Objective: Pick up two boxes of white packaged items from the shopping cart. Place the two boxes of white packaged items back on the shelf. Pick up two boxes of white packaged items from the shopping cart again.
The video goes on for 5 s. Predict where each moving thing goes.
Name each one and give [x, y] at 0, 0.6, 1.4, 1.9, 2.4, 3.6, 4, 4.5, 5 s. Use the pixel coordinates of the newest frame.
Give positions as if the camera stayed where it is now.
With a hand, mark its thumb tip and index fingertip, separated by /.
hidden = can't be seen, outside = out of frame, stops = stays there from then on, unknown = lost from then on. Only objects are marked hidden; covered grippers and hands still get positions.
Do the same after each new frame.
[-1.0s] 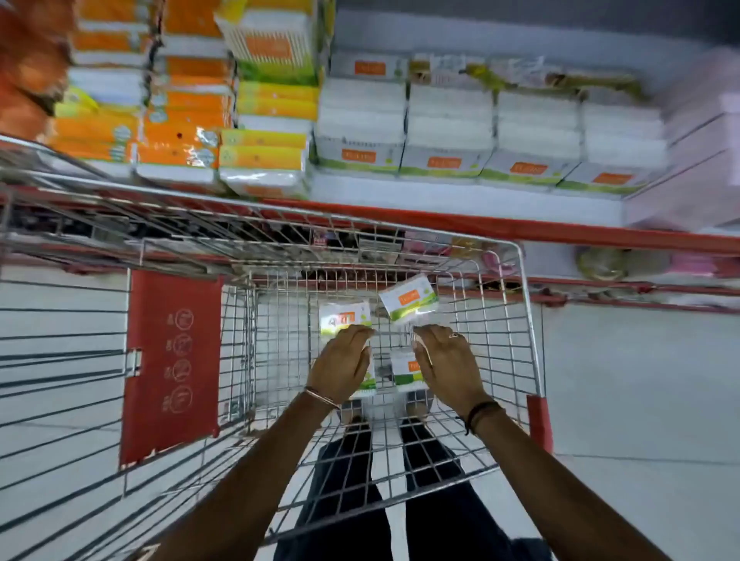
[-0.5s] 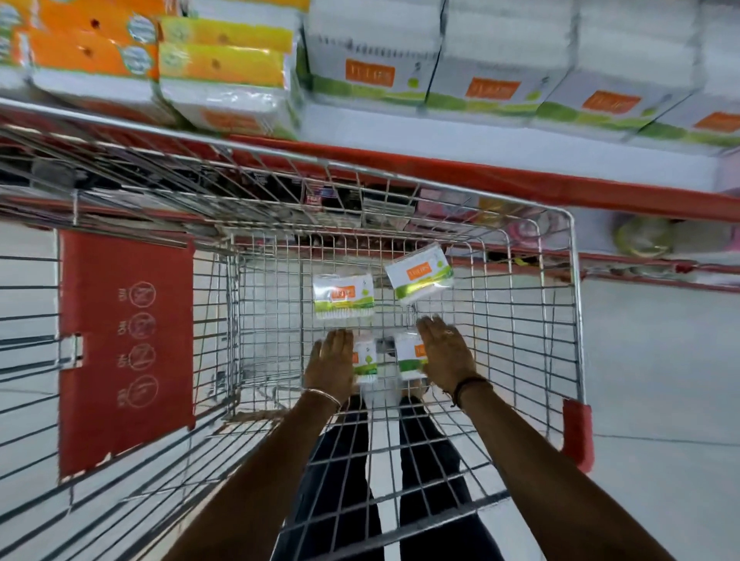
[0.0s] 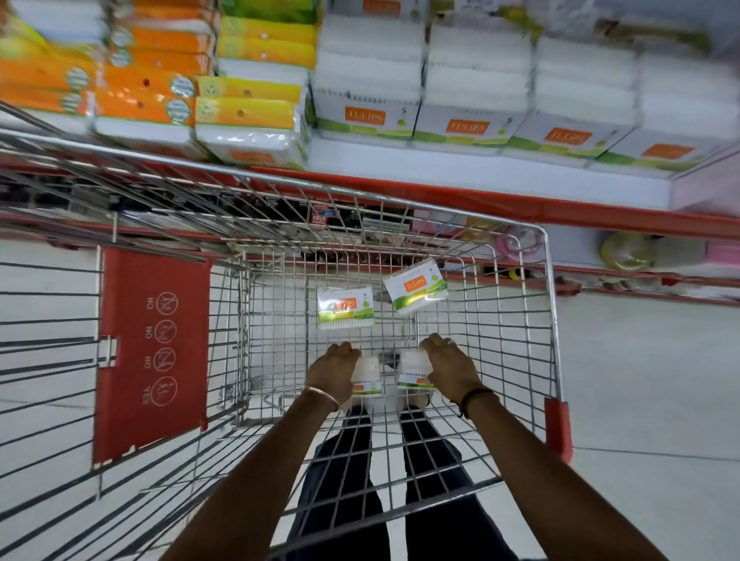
white Tulips box with orange and green label: [363, 376] [386, 297] [383, 133] [366, 128] stops
white Tulips box with orange and green label: [417, 369] [466, 297] [460, 142] [459, 140] [470, 146] stops
white Tulips box with orange and green label: [346, 307] [346, 307] [346, 307] [346, 307] [346, 307] [366, 319] [409, 279] [602, 211] [669, 159]
white Tulips box with orange and green label: [415, 286] [415, 286] [415, 286] [415, 286] [415, 286] [423, 310] [499, 276] [705, 189] [709, 162]
left hand: [347, 382]/[358, 351] [354, 323]/[374, 277] [340, 185]/[368, 117] [359, 177]/[382, 138] [352, 288]/[356, 272] [345, 332]/[358, 304] [372, 295]/[392, 254] [534, 228]/[589, 155] [580, 212]/[637, 139]
right hand: [431, 377]/[420, 345] [486, 319]/[475, 267] [490, 164]/[475, 107] [475, 160]/[462, 115] [422, 282]/[417, 262] [439, 317]/[426, 286] [521, 289]/[503, 243] [724, 214]/[726, 145] outside/[732, 124]

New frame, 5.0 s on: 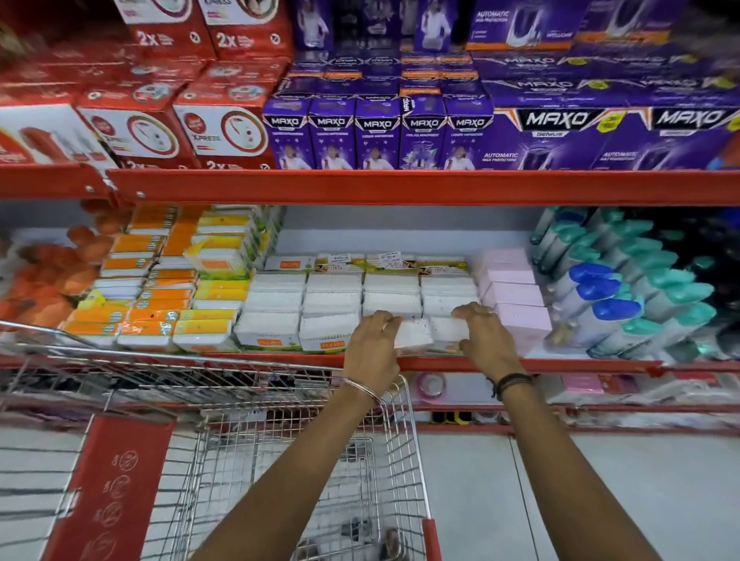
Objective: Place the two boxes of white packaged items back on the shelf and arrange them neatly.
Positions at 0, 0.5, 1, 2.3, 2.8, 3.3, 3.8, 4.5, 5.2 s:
white Tulips box with orange and green label: [412, 334] [402, 332] [394, 332] [387, 328] stops
left hand: [381, 365]/[397, 326] [374, 348]/[394, 313] [395, 329]/[379, 349] [279, 336]/[276, 358] [269, 322]/[262, 335] [267, 318]/[266, 333] [289, 297]/[287, 274] [303, 295]/[304, 273] [365, 313]/[360, 283]
right hand: [472, 342]/[455, 312] [473, 344]/[451, 315] [459, 334]/[465, 351] [365, 346]/[366, 348] [325, 324]/[335, 335] [328, 319]/[329, 342] [302, 301]/[322, 276] [347, 289]/[362, 268] [400, 305]/[414, 286]

